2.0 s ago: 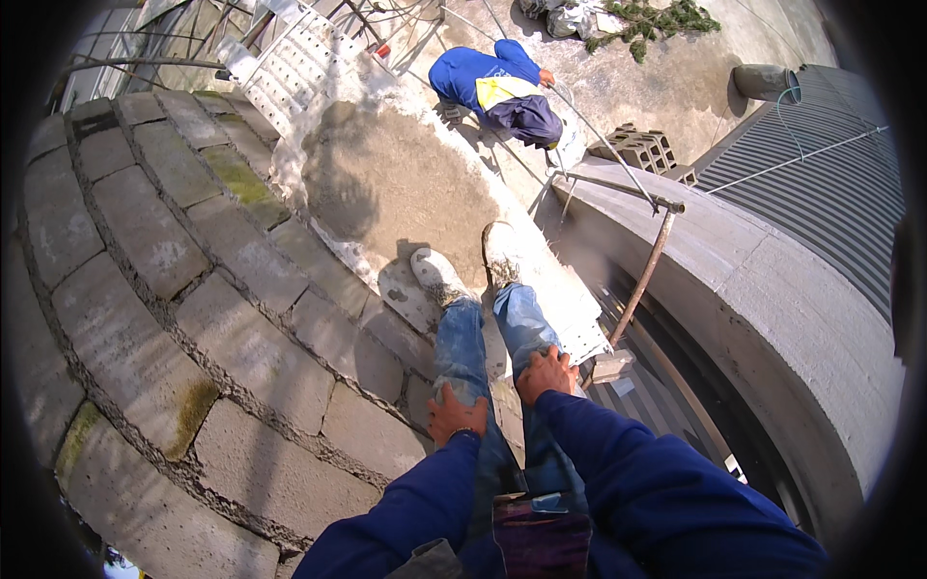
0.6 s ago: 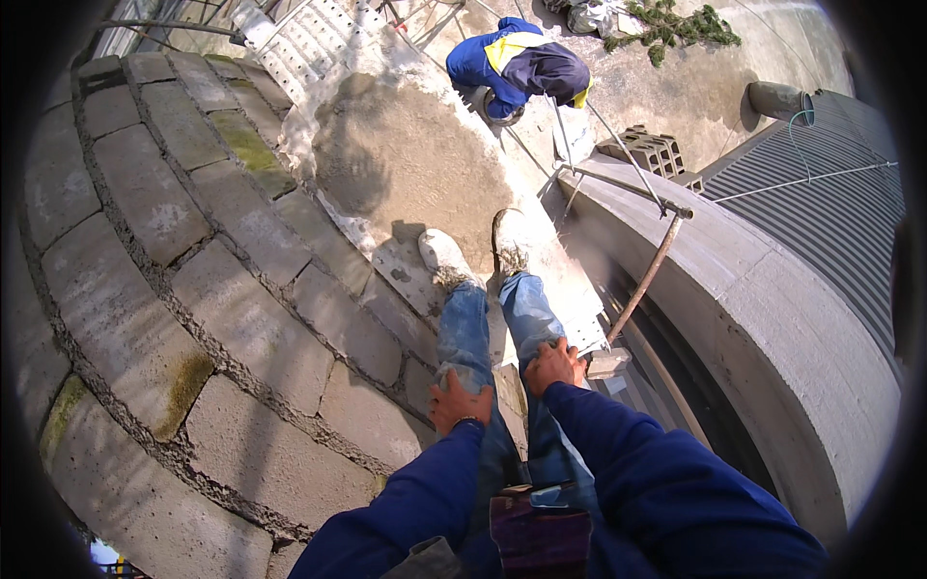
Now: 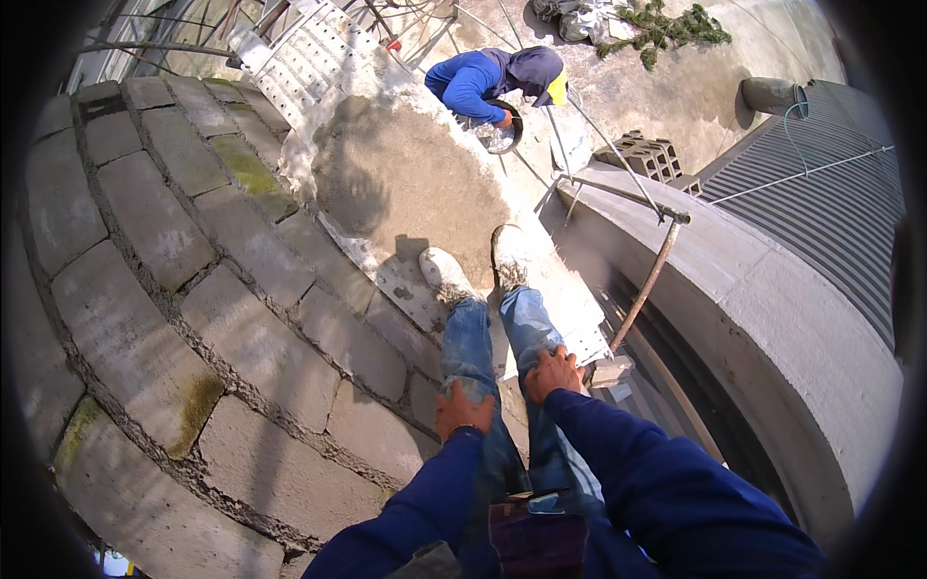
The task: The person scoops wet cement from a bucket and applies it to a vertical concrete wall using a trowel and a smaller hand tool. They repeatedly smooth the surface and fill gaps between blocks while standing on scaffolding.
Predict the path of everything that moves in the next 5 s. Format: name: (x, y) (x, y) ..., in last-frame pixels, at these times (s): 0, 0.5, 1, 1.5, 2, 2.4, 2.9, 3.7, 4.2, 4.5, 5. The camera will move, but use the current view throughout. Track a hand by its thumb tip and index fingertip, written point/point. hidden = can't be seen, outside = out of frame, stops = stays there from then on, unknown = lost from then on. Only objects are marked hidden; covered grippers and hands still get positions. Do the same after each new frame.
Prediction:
white plastic bucket: (497, 127) (497, 127) (497, 127) (540, 122) (512, 153) (447, 182) (406, 195) (381, 190) (369, 187) (350, 194) (305, 204)
left hand: (490, 399)/(453, 381) (433, 384)/(418, 368) (427, 376)/(423, 372) (479, 200)/(473, 195) (470, 165)/(460, 171) (464, 214)/(469, 216) (424, 229)/(424, 232) (448, 246)/(432, 240) (444, 232)/(419, 225) (406, 231)/(378, 222) (368, 223)/(346, 207)
right hand: (537, 372)/(542, 359) (561, 221)/(566, 213) (596, 151)/(609, 145) (592, 159)/(594, 159) (556, 206)/(564, 201) (534, 211)/(544, 207) (485, 194)/(507, 192) (447, 193)/(458, 189) (534, 141)/(548, 154) (507, 142)/(528, 158) (471, 158)/(498, 177)

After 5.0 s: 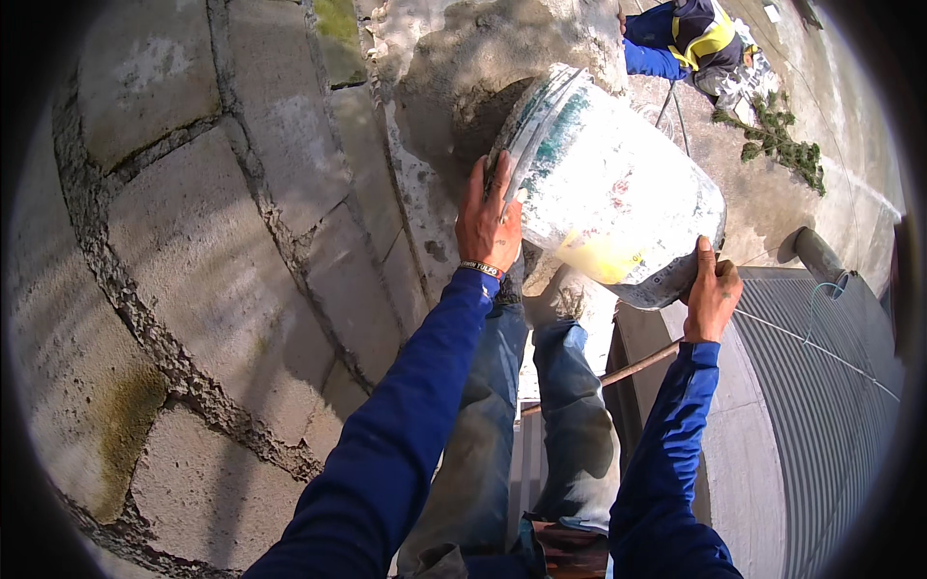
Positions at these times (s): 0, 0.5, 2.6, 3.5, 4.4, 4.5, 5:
white plastic bucket: (605, 185) (573, 175) (684, 410) (798, 406) (765, 273) (737, 338) hidden
left hand: (517, 195)/(504, 151) (464, 156)/(444, 121) outside (622, 506)/(624, 489) (445, 520)/(437, 512) (445, 562)/(436, 550) outside
right hand: (706, 238)/(704, 273) (708, 198)/(688, 180) (730, 398)/(708, 377) (824, 431)/(814, 439) (771, 297)/(770, 298) (726, 349)/(730, 359) unknown

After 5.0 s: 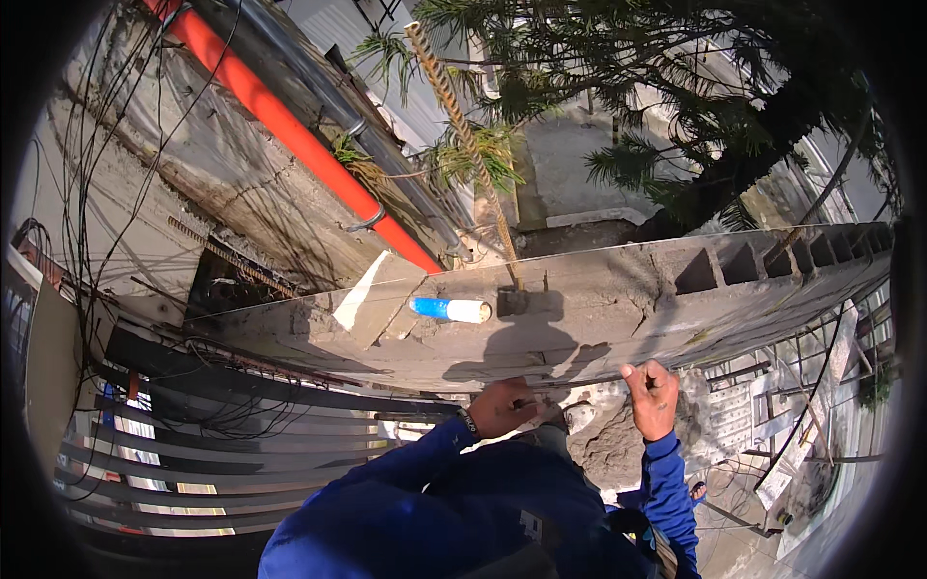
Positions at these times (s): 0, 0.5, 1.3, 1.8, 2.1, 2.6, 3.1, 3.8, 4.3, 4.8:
blue-handled trowel: (398, 307) (393, 302) (634, 415) (630, 376) (643, 374) (640, 423) (625, 466) (630, 445) (656, 446) (686, 398)
small flat plastering plate: (359, 292) (367, 274) (598, 367) (565, 380) (556, 381) (605, 388) (642, 404) (660, 427) (631, 388) (463, 392)
left hand: (538, 407)/(525, 408) (367, 302)/(347, 275) (583, 382)/(576, 363) (554, 388)/(548, 380) (548, 387)/(540, 380) (596, 390)/(594, 381) (636, 406)/(638, 392) (652, 431)/(655, 424) (620, 402)/(625, 389) (457, 408)/(455, 395)
right hand: (623, 375)/(634, 388) (429, 332)/(430, 311) (634, 453)/(642, 447) (624, 381)/(621, 383) (635, 379)/(631, 382) (635, 428)/(632, 429) (617, 472)/(618, 476) (623, 452)/(626, 455) (651, 477)/(658, 476) (707, 444)/(720, 439)

